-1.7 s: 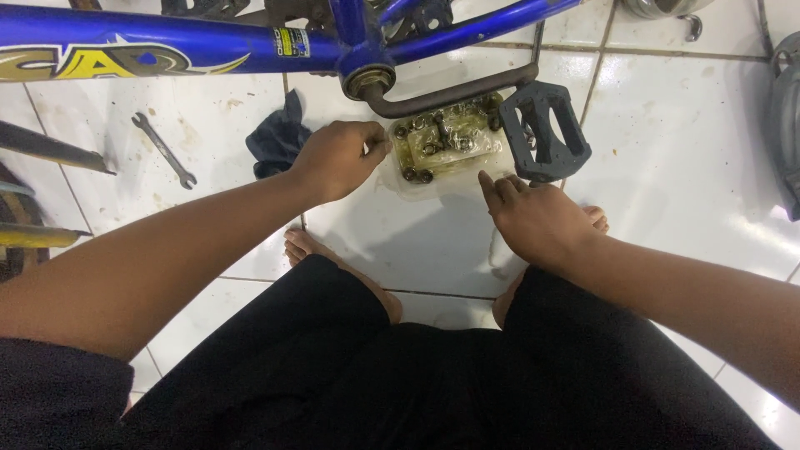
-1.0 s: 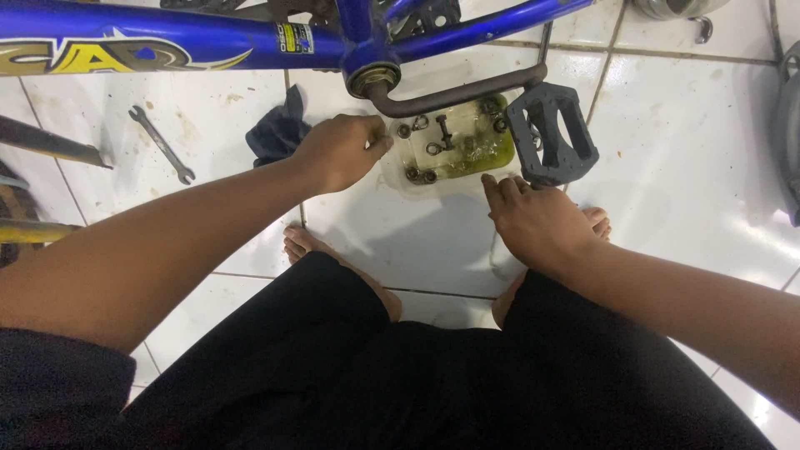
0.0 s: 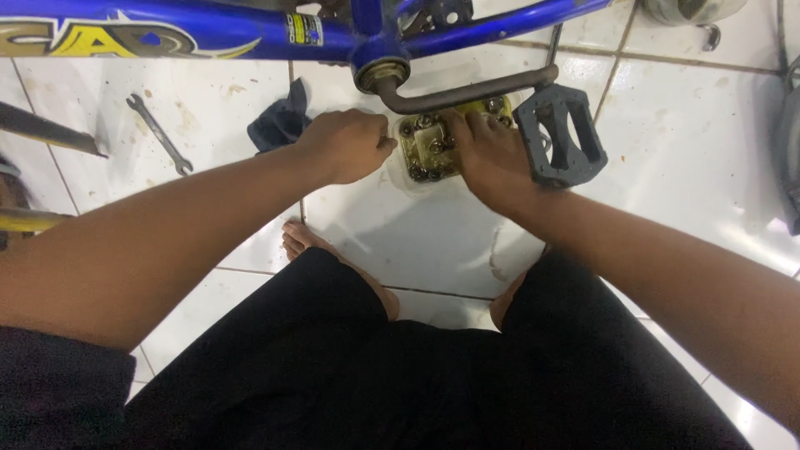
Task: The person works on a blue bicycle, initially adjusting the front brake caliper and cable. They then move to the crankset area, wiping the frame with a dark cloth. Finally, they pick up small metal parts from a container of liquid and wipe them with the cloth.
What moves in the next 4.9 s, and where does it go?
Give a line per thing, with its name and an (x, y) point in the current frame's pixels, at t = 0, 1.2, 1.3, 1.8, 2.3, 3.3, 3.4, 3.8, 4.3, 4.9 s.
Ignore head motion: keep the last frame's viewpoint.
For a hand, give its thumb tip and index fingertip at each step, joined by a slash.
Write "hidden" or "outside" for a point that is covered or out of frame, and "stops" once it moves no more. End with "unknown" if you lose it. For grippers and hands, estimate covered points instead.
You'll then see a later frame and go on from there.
dark blue cloth: (279, 121) (279, 121) (279, 121) (308, 142) (310, 212) (346, 184) (355, 192) (356, 272) (263, 363) (308, 444)
clear plastic parts container: (440, 145) (439, 152) (438, 153) (464, 150) stops
dark metal bolt: (451, 131) (451, 131) (451, 131) (431, 173) (443, 166) (366, 182) (377, 191) (391, 294) outside hidden
left hand: (388, 137)/(376, 142) (382, 142)/(373, 155) (380, 145)/(370, 158) (333, 158)/(327, 132) (318, 194)/(316, 184) (323, 149)/(345, 176) (321, 162)/(353, 185) (364, 300)/(374, 282) outside outside
right hand: (455, 144)/(451, 111) (430, 173)/(457, 158) (437, 168)/(463, 168) (431, 193)/(437, 139) (437, 185)/(454, 145) (378, 206)/(360, 157) (388, 213)/(368, 163) (406, 298)/(373, 272) outside/(339, 400) outside

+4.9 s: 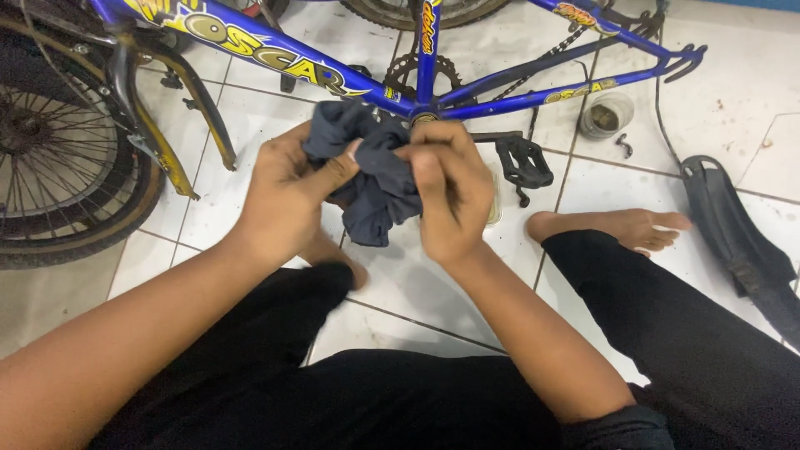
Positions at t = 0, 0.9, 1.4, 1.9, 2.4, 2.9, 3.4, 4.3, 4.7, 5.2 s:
dark blue cloth: (369, 169) (387, 186) (393, 180) (384, 153) (371, 141) (389, 154) (387, 170) (385, 150) (384, 163) (387, 184)
dark metal bolt: hidden hidden hidden (410, 136) (398, 151) hidden hidden (387, 153) hidden hidden
left hand: (366, 140)/(363, 136) (380, 185)/(363, 137) (400, 174)/(371, 170) (343, 131)/(358, 139) (320, 108)/(321, 128) (366, 187)/(366, 140) (370, 166)/(364, 139) (350, 128)/(348, 139) (350, 175)/(361, 156) (370, 159)/(359, 160)
right hand: (424, 153)/(399, 159) (391, 141)/(374, 144) (417, 159)/(406, 148) (429, 150)/(414, 125) (417, 161)/(414, 127) (403, 169)/(405, 136) (398, 178)/(399, 145) (407, 167)/(410, 134) (396, 171)/(397, 142) (391, 183)/(391, 152)

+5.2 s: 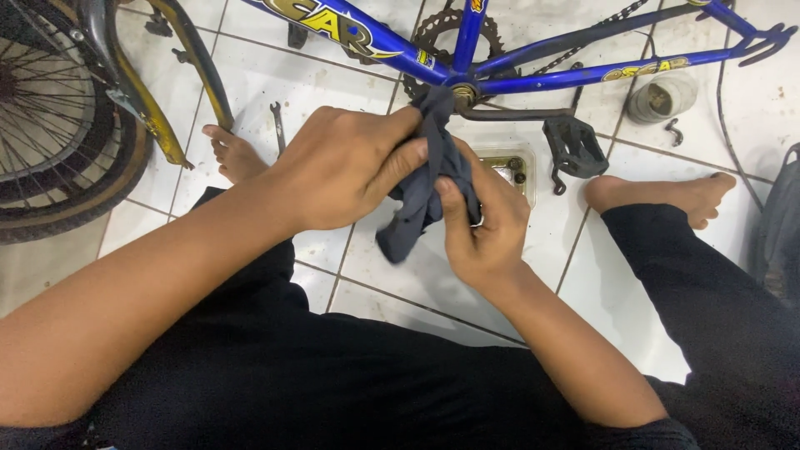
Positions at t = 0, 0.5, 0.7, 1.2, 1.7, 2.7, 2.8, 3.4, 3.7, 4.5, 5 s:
dark blue cloth: (429, 175) (439, 135) (447, 125) (429, 136) (418, 169) (420, 154) (414, 170) (399, 162) (415, 162) (480, 191) (509, 197)
dark metal bolt: hidden hidden hidden (441, 140) hidden hidden hidden (428, 168) hidden hidden hidden
left hand: (423, 150)/(402, 147) (398, 135)/(430, 121) (427, 179)/(442, 125) (390, 127)/(409, 122) (400, 178)/(376, 165) (400, 172)/(392, 163) (400, 174)/(382, 165) (383, 160)/(381, 154) (381, 153)/(363, 172) (476, 145)/(453, 191) (493, 196)/(499, 167)
right hand: (447, 182)/(447, 141) (447, 168)/(467, 125) (456, 163)/(471, 120) (471, 170)/(481, 125) (444, 181)/(435, 130) (450, 184)/(456, 132) (439, 189)/(446, 136) (448, 181)/(450, 130) (446, 186)/(446, 134) (514, 193)/(512, 152) (521, 219)/(532, 184)

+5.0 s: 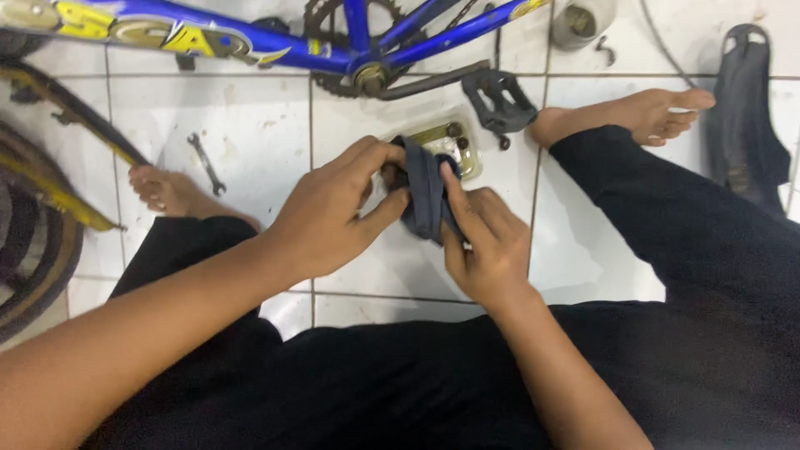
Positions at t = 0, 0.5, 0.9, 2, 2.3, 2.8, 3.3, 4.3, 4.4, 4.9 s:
dark blue cloth: (425, 190) (425, 214) (415, 216) (434, 226) (425, 248) (418, 235) (416, 245) (405, 244) (396, 241) (405, 236)
dark metal bolt: hidden hidden hidden (440, 217) (460, 234) (455, 246) hidden hidden hidden hidden
left hand: (405, 196)/(405, 161) (376, 187)/(389, 186) (336, 185)/(360, 189) (406, 254)/(395, 217) (413, 276)/(409, 224) (366, 200)/(393, 183) (385, 258)/(412, 236) (392, 213)/(373, 262) (394, 203)/(379, 256) (397, 228)/(388, 261)
right hand: (447, 206)/(443, 171) (444, 227)/(450, 181) (456, 230)/(466, 185) (464, 239)/(472, 193) (475, 242)/(457, 200) (471, 256)/(460, 210) (435, 255)/(433, 216) (411, 260)/(410, 233) (416, 255)/(418, 220) (426, 254)/(425, 223)

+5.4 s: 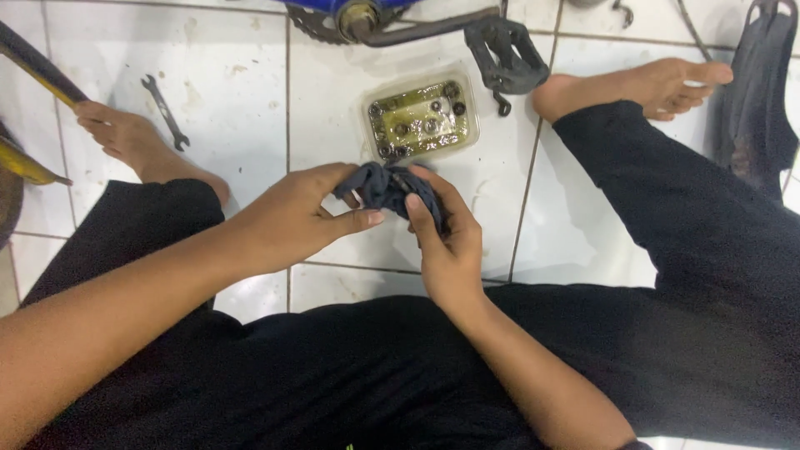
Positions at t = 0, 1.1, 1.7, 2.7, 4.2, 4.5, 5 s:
dark blue cloth: (390, 191) (368, 140) (326, 159) (350, 151) (357, 188) (353, 207) (362, 190)
dark metal bolt: (400, 185) (387, 139) (365, 165) (350, 168) hidden hidden (381, 174)
left hand: (381, 212)/(377, 186) (357, 164)/(345, 122) (291, 158)/(287, 129) (357, 173)/(357, 155) (353, 146)/(349, 132) (382, 135)/(375, 121) (373, 115)/(374, 118)
right hand: (414, 195)/(412, 170) (406, 155)/(400, 130) (377, 167)/(367, 165) (376, 181)/(394, 130) (387, 199)/(373, 186) (369, 198)/(354, 195) (392, 179)/(378, 173)

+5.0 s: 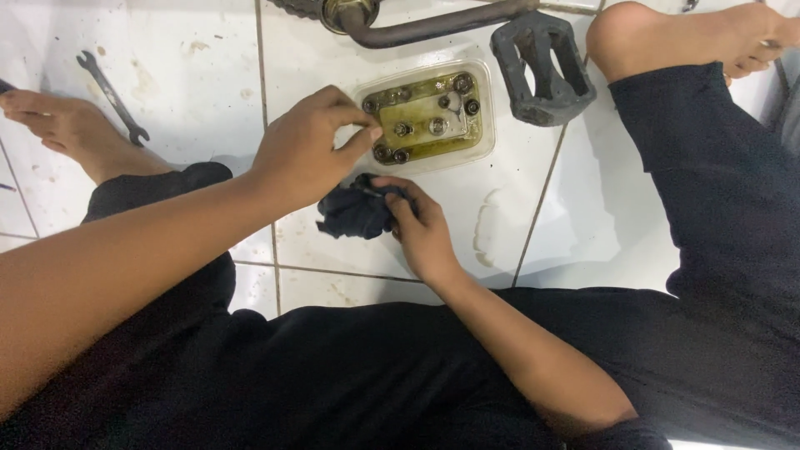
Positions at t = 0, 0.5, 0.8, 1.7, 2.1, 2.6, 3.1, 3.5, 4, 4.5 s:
dark blue cloth: (356, 209) (346, 210) (332, 211) (323, 210) (315, 201) (332, 213) (350, 208) (346, 218) (344, 226) (349, 225)
dark metal bolt: (379, 189) (339, 189) (314, 199) (352, 194) (324, 207) hidden hidden hidden hidden hidden
left hand: (369, 130)/(370, 128) (342, 199)/(346, 176) (336, 211)/(339, 189) (329, 249)/(326, 188) (295, 209)/(283, 206) (317, 208)/(333, 192) (324, 205)/(329, 201) (327, 205)/(335, 199) (346, 198)/(333, 222) (334, 211)/(330, 215)
right hand: (391, 197)/(374, 187) (365, 202)/(359, 178) (355, 207)/(345, 178) (348, 203)/(336, 187) (339, 208)/(339, 185) (351, 209)/(355, 191) (357, 207)/(355, 192) (357, 212)/(354, 194) (376, 215)/(360, 202) (399, 212)/(353, 202)

